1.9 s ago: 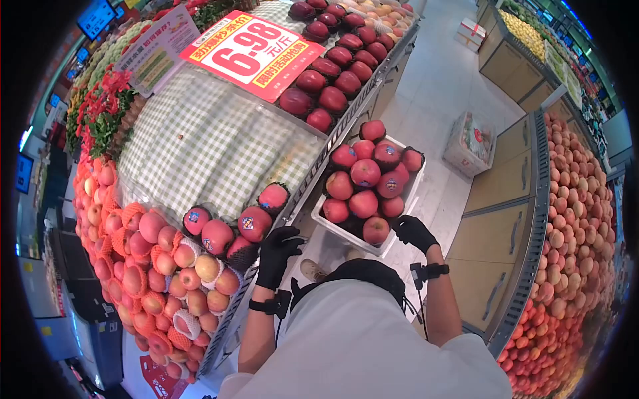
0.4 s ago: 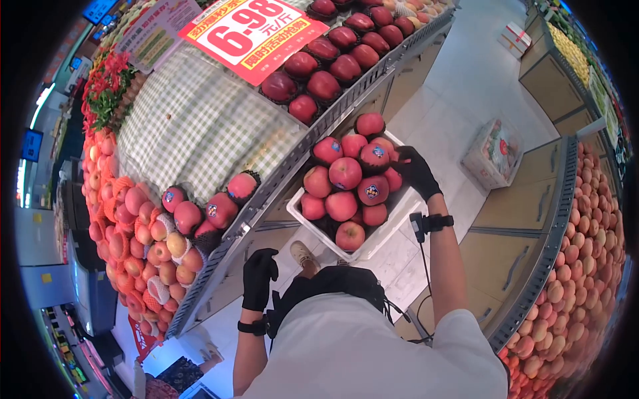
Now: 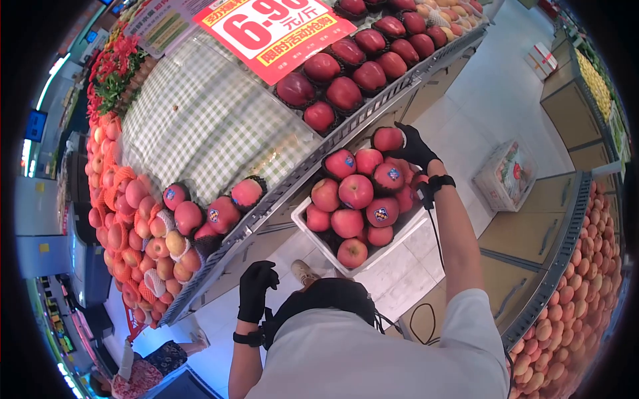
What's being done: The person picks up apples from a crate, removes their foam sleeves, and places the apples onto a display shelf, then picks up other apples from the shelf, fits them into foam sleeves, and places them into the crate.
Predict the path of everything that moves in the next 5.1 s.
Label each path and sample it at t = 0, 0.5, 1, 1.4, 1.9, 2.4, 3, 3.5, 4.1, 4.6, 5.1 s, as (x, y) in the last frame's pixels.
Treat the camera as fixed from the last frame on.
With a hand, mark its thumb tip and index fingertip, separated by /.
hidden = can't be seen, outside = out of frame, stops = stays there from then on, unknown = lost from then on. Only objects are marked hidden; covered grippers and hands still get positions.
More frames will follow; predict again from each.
red apple: (387, 140) (384, 139) (409, 122) (392, 129) (262, 173) (199, 198) (172, 213) (184, 210) (220, 164) (169, 176) (155, 198)
black foam net sleeve: (374, 143) (373, 141) (396, 127) (393, 116) (261, 156) (183, 194) (163, 189) (170, 195) (175, 199) (172, 195) (170, 195)
left hand: (267, 267)/(274, 267) (258, 261)/(265, 260) (255, 258)/(262, 257) (245, 247)/(254, 245) (205, 243)/(214, 244) (171, 249)/(155, 223) (168, 234)/(150, 209) (164, 217)/(160, 204) (159, 218)/(157, 204) (163, 216)/(157, 204) (167, 216)/(161, 203)
right hand: (388, 156)/(394, 123) (379, 146)/(382, 132) (400, 134)/(413, 116) (369, 164)/(374, 148) (237, 206)/(238, 167) (179, 225)/(185, 188) (172, 233)/(146, 208) (184, 232)/(163, 200) (192, 208)/(194, 183) (168, 199)/(154, 162) (161, 217)/(138, 193)

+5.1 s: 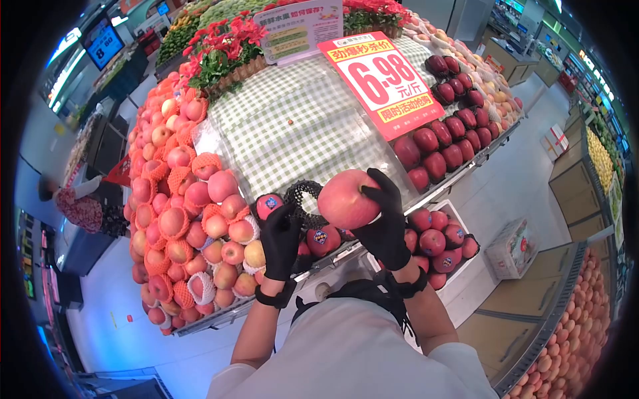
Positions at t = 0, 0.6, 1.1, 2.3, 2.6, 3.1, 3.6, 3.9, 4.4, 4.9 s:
red apple: (348, 199) (374, 176) (347, 216) (374, 207) (372, 211) (377, 208) stops
black foam net sleeve: (304, 202) (315, 205) (331, 200) (362, 215) (363, 204) (371, 197) stops
left hand: (298, 221)/(293, 207) (303, 221)/(297, 207) (324, 225)/(324, 211) (374, 222)/(368, 202) (369, 227)/(366, 214) (350, 221)/(352, 218) (345, 240)/(344, 252) (355, 258)/(355, 269) (351, 262)/(356, 260) (410, 259)/(412, 254)
right hand: (347, 219)/(361, 188) (354, 196)/(356, 182) (343, 235)/(350, 198) (374, 219)/(372, 194) (377, 218)/(369, 199) (405, 200)/(403, 194) (414, 252)/(414, 254) (421, 279)/(420, 279) (431, 267)/(450, 254) (431, 250)/(443, 227)

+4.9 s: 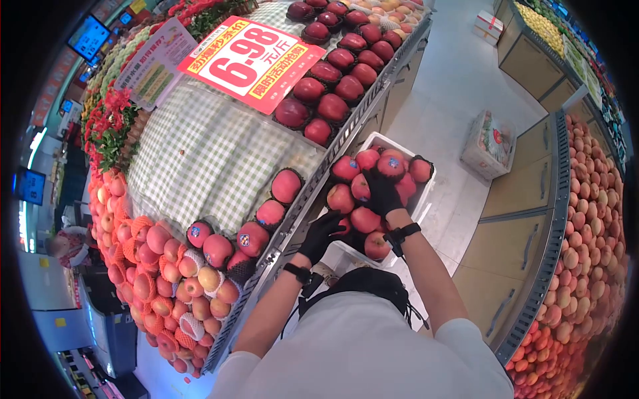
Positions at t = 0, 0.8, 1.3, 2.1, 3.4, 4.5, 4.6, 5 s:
red apple with blue sticker: (363, 187) (365, 187) (362, 191) (271, 221) (231, 259) (235, 236) (228, 245) (214, 241)
black foam net sleeve: hidden hidden (334, 196) (267, 248) (207, 258) (198, 254) (196, 254) (186, 252)
left hand: (336, 220)/(341, 213) (356, 205)/(360, 201) (348, 211)/(337, 200) (259, 240)/(268, 221) (241, 282)/(203, 255) (200, 269)/(193, 253) (202, 268)/(193, 250) (191, 263)/(180, 253)
right hand: (365, 197)/(365, 168) (364, 192)/(362, 180) (364, 202)/(361, 173) (282, 230)/(277, 203) (226, 286)/(208, 253) (228, 244)/(228, 233) (224, 249)/(222, 238) (203, 260)/(207, 230)

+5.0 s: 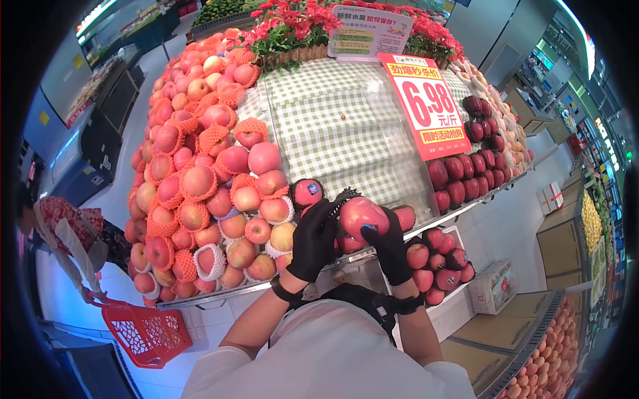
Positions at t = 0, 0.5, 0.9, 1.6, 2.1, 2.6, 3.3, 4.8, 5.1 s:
red apple with blue sticker: (363, 219) (362, 214) (358, 219) (346, 228) (333, 226) (336, 238) (338, 247) (342, 238) (351, 246)
black foam net sleeve: (341, 207) (345, 203) (338, 215) (339, 245) (336, 249) (338, 247) (335, 245) (340, 254) (328, 243)
left hand: (334, 220)/(334, 202) (343, 223)/(337, 201) (346, 237)/(335, 197) (351, 253)/(341, 215) (322, 234)/(319, 209) (318, 235)/(337, 230) (314, 236)/(336, 232) (322, 235)/(322, 220) (349, 267)/(331, 223)
right hand: (362, 229)/(374, 208) (355, 227)/(373, 204) (359, 232)/(362, 208) (345, 243)/(363, 208) (353, 250)/(358, 243) (352, 228)/(356, 221) (354, 226)/(354, 220) (352, 261)/(362, 222) (345, 271)/(354, 225)

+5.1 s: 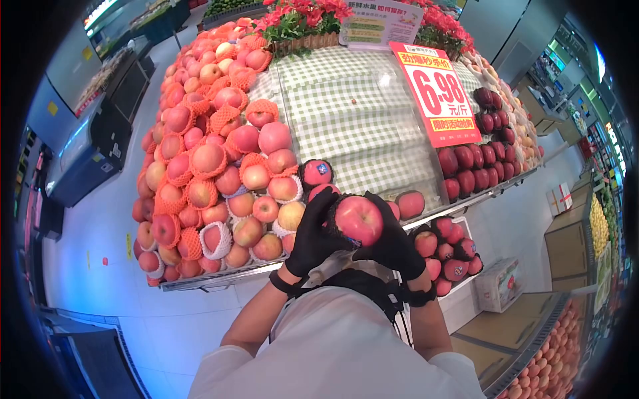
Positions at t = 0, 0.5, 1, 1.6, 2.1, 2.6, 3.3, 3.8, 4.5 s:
red apple with blue sticker: (358, 220) (366, 228) (402, 183) (354, 182) (351, 182) (365, 173) (371, 176) (368, 176) (379, 171)
black foam net sleeve: (335, 216) (356, 207) (388, 187) (346, 195) (345, 191) (352, 176) (361, 180) stops
left hand: (356, 242)/(338, 197) (361, 236)/(361, 210) (309, 203)/(310, 194) (312, 215)/(313, 207) (310, 218)/(313, 212) (339, 203)/(327, 182) (351, 161)/(352, 158) (352, 178)/(348, 167) (359, 177)/(354, 167)
right hand: (351, 247)/(362, 199) (357, 247)/(367, 211) (380, 196)/(395, 178) (346, 196)/(358, 176) (343, 197)/(349, 170) (359, 189)/(363, 157) (377, 176)/(374, 159) (380, 167)/(374, 164) (375, 177)/(375, 164)

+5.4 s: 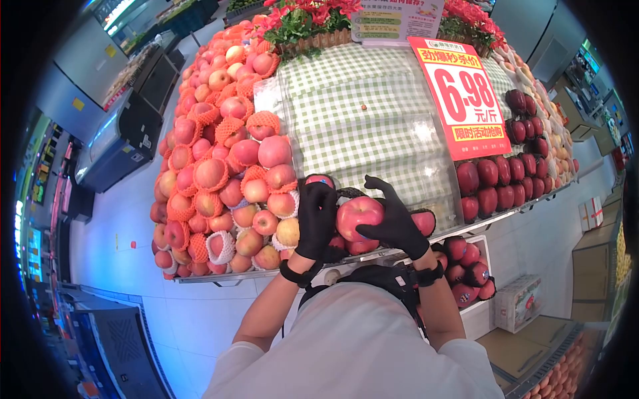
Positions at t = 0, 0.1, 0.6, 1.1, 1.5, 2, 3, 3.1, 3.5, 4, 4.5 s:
red apple with blue sticker: (359, 218) (362, 215) (352, 209) (347, 211) (348, 217) (356, 216) (372, 198) (370, 200) (364, 201) stops
black foam net sleeve: (345, 196) (351, 193) (354, 180) (354, 183) (361, 190) (359, 190) (368, 181) stops
left hand: (334, 196)/(333, 194) (342, 205)/(340, 198) (360, 232)/(346, 198) (362, 233)/(338, 195) (358, 238)/(339, 200) (359, 235)/(354, 201) (369, 211)/(358, 178) (364, 215)/(355, 183) (355, 214)/(356, 194) (357, 216)/(356, 192) (362, 213)/(354, 188)
right hand: (358, 230)/(369, 181) (359, 225)/(372, 180) (385, 191)/(388, 178) (379, 197)/(378, 192) (380, 194)/(379, 194) (375, 195)/(375, 194) (368, 214)/(371, 182) (369, 218)/(374, 182) (361, 214)/(367, 189) (362, 213)/(369, 188) (370, 219)/(381, 194)

